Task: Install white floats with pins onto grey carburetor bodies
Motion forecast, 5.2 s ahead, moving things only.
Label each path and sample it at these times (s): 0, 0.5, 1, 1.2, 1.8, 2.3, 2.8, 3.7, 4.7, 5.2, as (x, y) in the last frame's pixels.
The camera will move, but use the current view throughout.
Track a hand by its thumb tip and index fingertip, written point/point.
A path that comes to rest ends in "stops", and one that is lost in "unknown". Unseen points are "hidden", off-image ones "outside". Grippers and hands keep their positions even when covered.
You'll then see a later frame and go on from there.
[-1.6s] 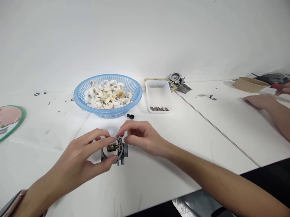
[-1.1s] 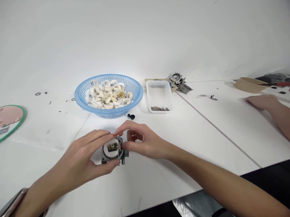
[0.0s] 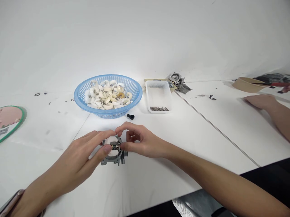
grey carburetor body: (114, 151) (113, 152) (112, 152) (112, 153) (112, 152) (112, 152) (112, 153) (112, 153) (109, 154) (109, 154)
white plastic float: (111, 146) (111, 146) (109, 148) (109, 148) (109, 147) (109, 146) (109, 147) (109, 147) (108, 149) (108, 151)
left hand: (108, 146)/(116, 132) (110, 145)/(114, 140) (112, 158)/(116, 137) (111, 156)/(116, 140) (110, 155)/(113, 139) (111, 154)/(115, 140) (111, 155)/(116, 138) (112, 155)/(117, 136) (106, 139)/(110, 129) (103, 146)/(109, 133)
right hand: (121, 147)/(115, 137) (120, 148)/(115, 142) (122, 147)/(115, 140) (121, 147)/(115, 140) (120, 147)/(115, 141) (119, 148)/(114, 140) (119, 148)/(114, 140) (119, 148)/(112, 139) (118, 152)/(107, 141) (118, 156)/(109, 146)

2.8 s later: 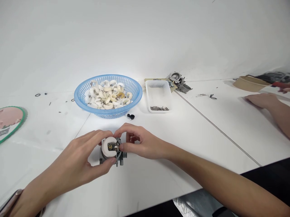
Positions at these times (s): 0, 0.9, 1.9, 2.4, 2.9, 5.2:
grey carburetor body: (112, 153) (112, 153) (110, 154) (109, 154) (108, 153) outside
left hand: (111, 155)/(116, 138) (112, 155)/(117, 136) (106, 139)/(110, 129) (103, 146)/(109, 133) (109, 143)/(116, 137) (95, 121)/(107, 124)
right hand: (119, 148)/(114, 140) (119, 148)/(113, 139) (118, 152)/(107, 141) (118, 156)/(109, 146) (119, 157)/(107, 141) (252, 98)/(239, 94)

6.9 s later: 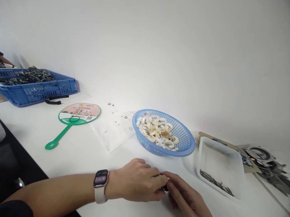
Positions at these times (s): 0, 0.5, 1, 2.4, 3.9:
small black plastic part: (165, 188) (169, 188) (168, 182) (160, 186) (166, 197)
left hand: (164, 189)/(161, 179) (165, 190)/(160, 185) (159, 182)/(162, 182) (165, 192)/(160, 182) (160, 200)/(160, 195)
right hand: (168, 180)/(160, 173) (171, 182)/(161, 179) (172, 186)/(165, 187) unknown

